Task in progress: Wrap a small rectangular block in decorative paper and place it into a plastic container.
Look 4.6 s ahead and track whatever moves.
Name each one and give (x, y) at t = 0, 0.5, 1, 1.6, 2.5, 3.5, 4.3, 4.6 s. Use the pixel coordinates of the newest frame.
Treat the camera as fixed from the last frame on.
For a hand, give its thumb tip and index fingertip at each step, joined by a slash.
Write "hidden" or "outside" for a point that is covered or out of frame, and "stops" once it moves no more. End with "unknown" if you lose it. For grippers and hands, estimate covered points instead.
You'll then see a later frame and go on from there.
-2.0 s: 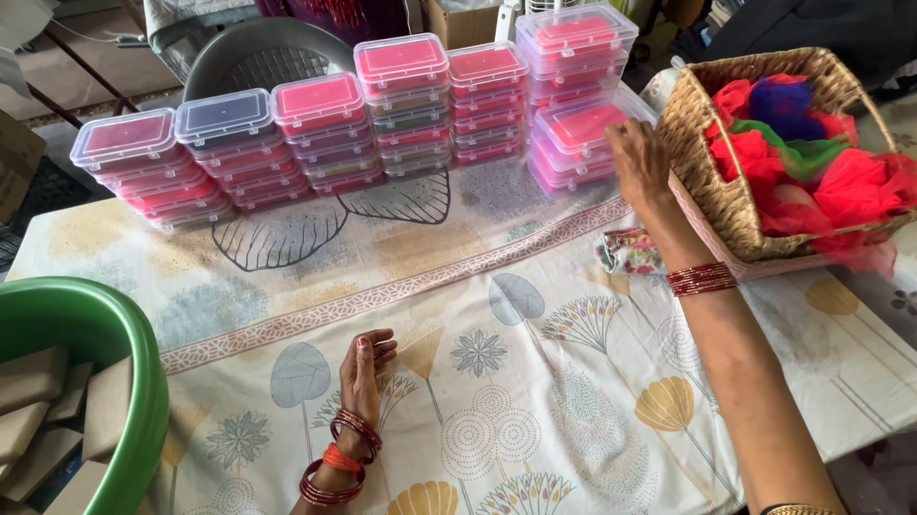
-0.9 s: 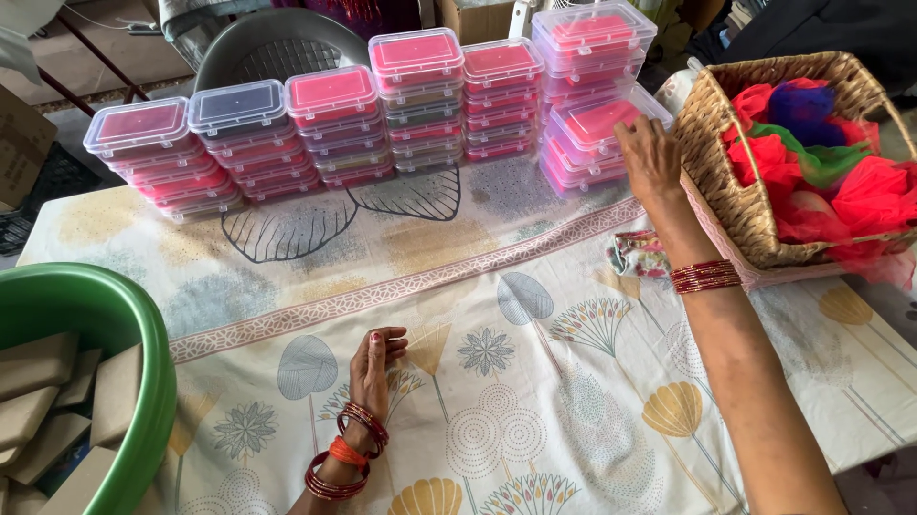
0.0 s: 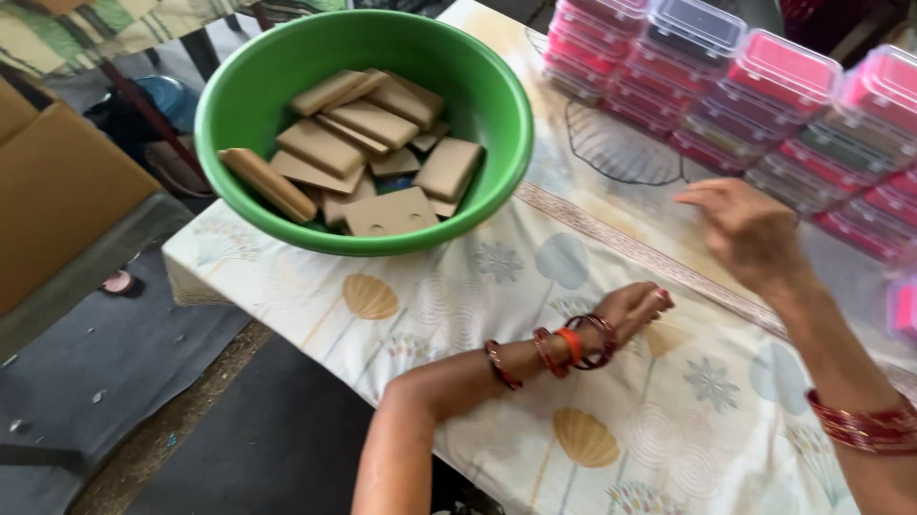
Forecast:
padded brown rectangular block: (374, 123) (374, 123) (391, 133) (619, 158) (686, 406) (734, 391) (715, 389) (711, 347)
flat brown card with curved slits: (350, 136) (350, 136) (359, 140) (639, 199) outside stops
crumpled floral cloth: outside outside outside outside outside (886, 400) (782, 371) (758, 393)
left hand: (661, 292)/(669, 303) (709, 326)/(711, 310) (730, 340)/(727, 339) (660, 306)/(670, 313) (643, 311)/(639, 314) (730, 432)/(751, 357) (731, 381)/(745, 356) (685, 354)/(699, 361)
right hand: (699, 213)/(683, 202) (437, 171)/(412, 151) (408, 160)/(380, 149) (668, 154)/(690, 116) (882, 455)/outside (904, 416)/outside (757, 418)/(787, 372) (723, 440)/(756, 382)

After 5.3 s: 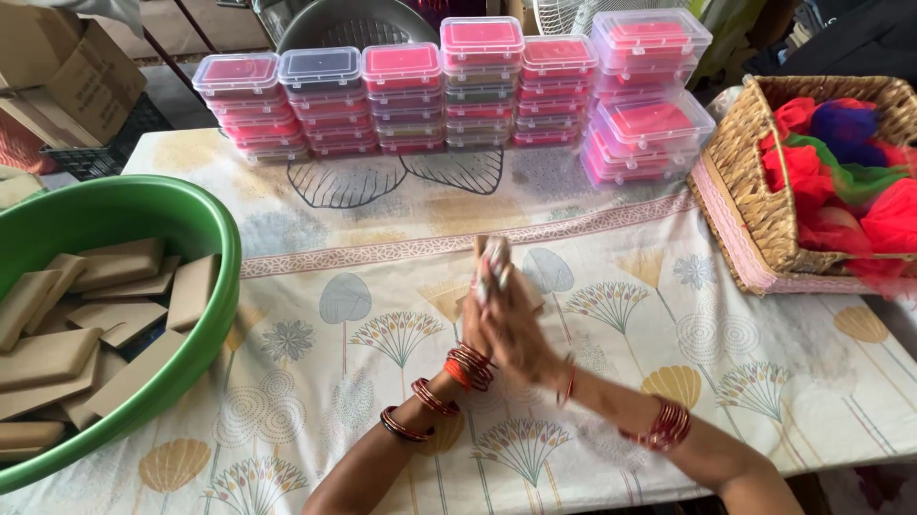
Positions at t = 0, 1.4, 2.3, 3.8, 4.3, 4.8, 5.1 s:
padded brown rectangular block: (487, 257) (531, 291) (539, 288) (525, 289) (528, 297) (532, 295) (519, 263)
crumpled floral cloth: (493, 267) (553, 255) (555, 264) (535, 269) (538, 265) (549, 253) (518, 280)
left hand: (487, 297)/(497, 273) (519, 303)/(523, 271) (532, 304)/(537, 267) (528, 301)/(522, 276) (518, 306)/(527, 274) (520, 303)/(529, 276) (519, 305)/(513, 287)
right hand: (484, 315)/(488, 258) (541, 286)/(549, 238) (554, 291)/(560, 239) (537, 299)/(542, 247) (543, 294)/(548, 242) (539, 285)/(547, 236) (519, 330)/(515, 267)

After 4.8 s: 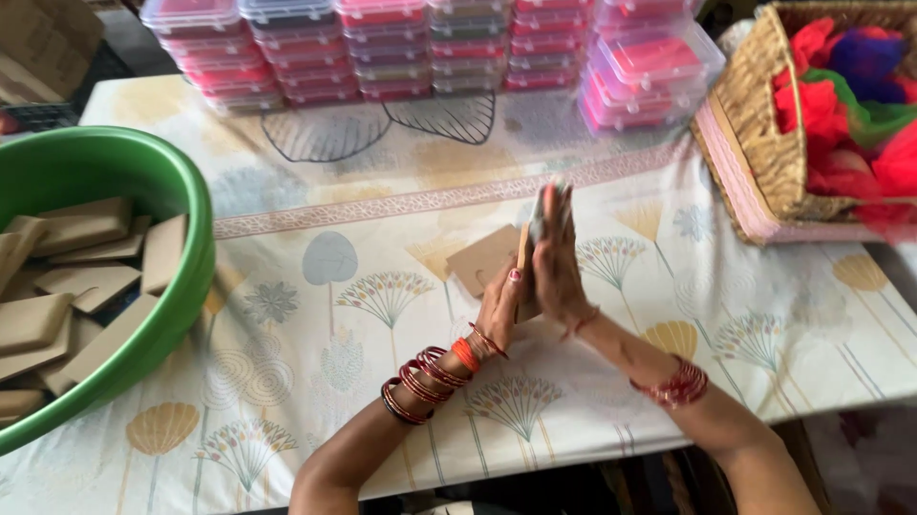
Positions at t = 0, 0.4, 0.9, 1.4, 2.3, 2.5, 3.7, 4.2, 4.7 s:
padded brown rectangular block: (523, 262) (511, 228) (515, 243) (488, 253) (483, 249) (482, 246) (500, 226) (496, 230) (496, 233)
crumpled floral cloth: (540, 219) (503, 251) (497, 260) (497, 237) (495, 239) (494, 237) (489, 256) stops
left hand: (510, 271)/(520, 242) (511, 272)/(504, 252) (485, 278)/(482, 242) (475, 261)/(483, 221) (474, 262)/(482, 218) (476, 261)/(483, 215) (498, 270)/(483, 244) (477, 263)/(488, 226) (476, 260)/(493, 229)
right hand: (530, 252)/(539, 199) (509, 301)/(505, 234) (491, 304)/(498, 241) (487, 278)/(494, 217) (493, 285)/(497, 219) (493, 285)/(498, 216) (497, 307)/(497, 238) (498, 310)/(497, 241) (511, 300)/(503, 241)

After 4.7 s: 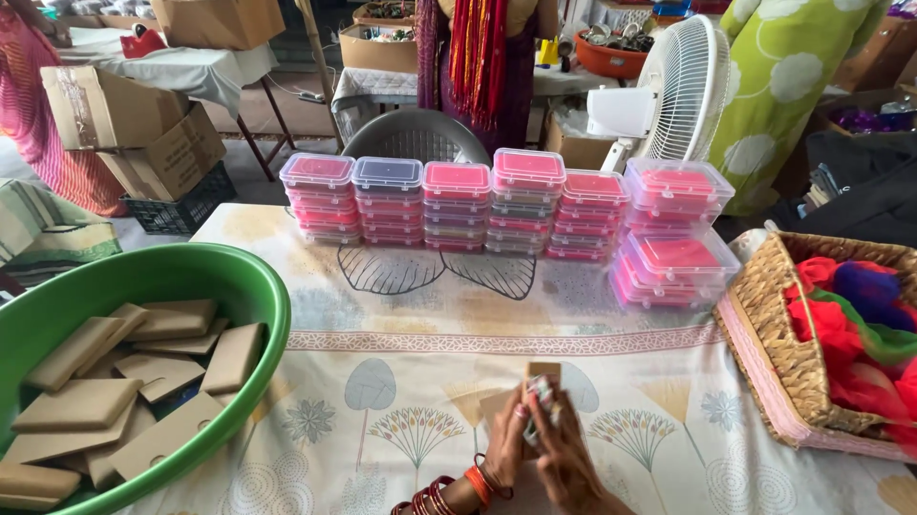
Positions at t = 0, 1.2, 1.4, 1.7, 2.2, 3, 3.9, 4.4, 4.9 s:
padded brown rectangular block: (543, 383) (519, 368) (530, 385) (534, 376) (534, 378) (514, 381) (551, 415) stops
crumpled floral cloth: (537, 408) (521, 374) (525, 374) (506, 392) (514, 396) (549, 382) (580, 369) stops
left hand: (522, 407)/(539, 378) (510, 398)/(529, 387) (506, 425)/(515, 407) (480, 429)/(497, 380) (515, 413)/(532, 391) (507, 388)/(505, 364) (540, 412)/(522, 366) stops
right hand: (554, 457)/(550, 393) (519, 398)/(524, 355) (518, 416)/(515, 369) (504, 430)/(507, 382) (512, 443)/(514, 389) (540, 414)/(560, 365) (593, 392)/(597, 363) (585, 391)/(583, 363) (583, 393)/(582, 362)

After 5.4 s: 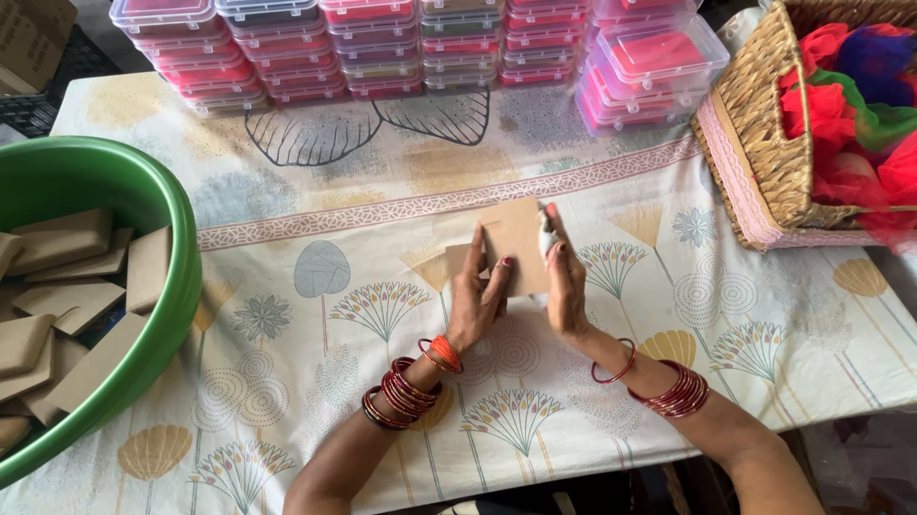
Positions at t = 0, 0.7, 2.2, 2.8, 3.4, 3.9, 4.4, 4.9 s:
padded brown rectangular block: (516, 248) (517, 277) (518, 279) (505, 268) (514, 254) (507, 249) (505, 248) (512, 271)
crumpled floral cloth: (547, 235) (536, 225) (530, 221) (505, 239) (469, 270) (472, 274) (476, 271) (543, 217)
left hand: (502, 264)/(470, 226) (516, 280)/(526, 254) (497, 273)/(515, 273) (489, 265)/(503, 250) (491, 267)/(516, 263) (496, 269)/(511, 269) (481, 273)/(505, 257) (484, 264)/(515, 253)
right hand: (555, 253)/(548, 215) (541, 256)/(546, 202) (536, 245)/(545, 202) (509, 270)/(516, 227) (484, 300)/(473, 267) (503, 289)/(485, 266) (508, 283)/(493, 256) (550, 238)/(552, 201)

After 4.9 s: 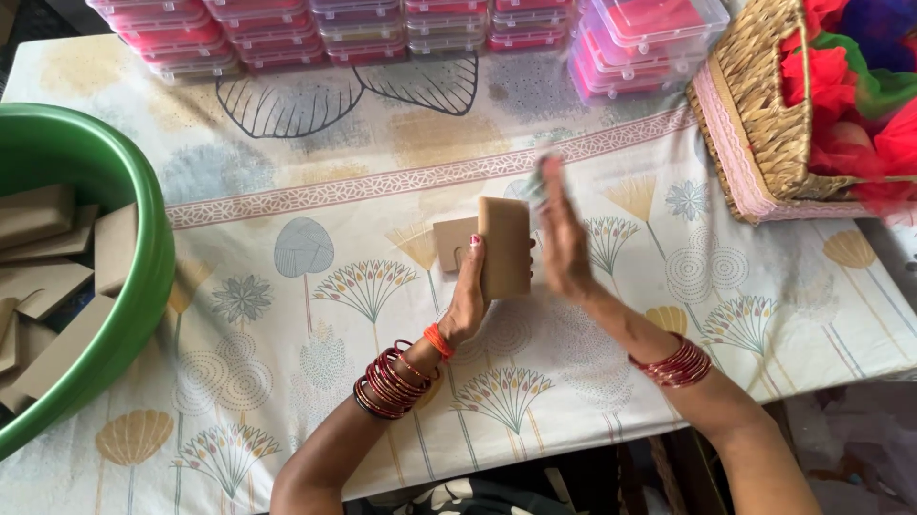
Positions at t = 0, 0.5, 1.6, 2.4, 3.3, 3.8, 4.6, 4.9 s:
padded brown rectangular block: (504, 248) (477, 216) (490, 255) (497, 229) (475, 229) (479, 228) (493, 261) (493, 243)
crumpled floral cloth: (537, 190) (452, 237) (494, 207) (466, 230) (454, 244) (443, 264) (497, 206) (483, 225)
left hand: (475, 241)/(506, 228) (452, 253)/(474, 228) (478, 262)/(453, 242) (466, 256)/(483, 227) (442, 246)/(480, 232) (434, 272)/(457, 232) (468, 238)/(505, 236) (452, 233)/(497, 221)
right hand: (543, 213)/(547, 173) (478, 281)/(461, 268) (522, 239)/(494, 211) (496, 269)/(464, 251) (494, 279)/(453, 269) (472, 301)/(445, 265) (512, 246)/(484, 222) (519, 251)/(476, 238)

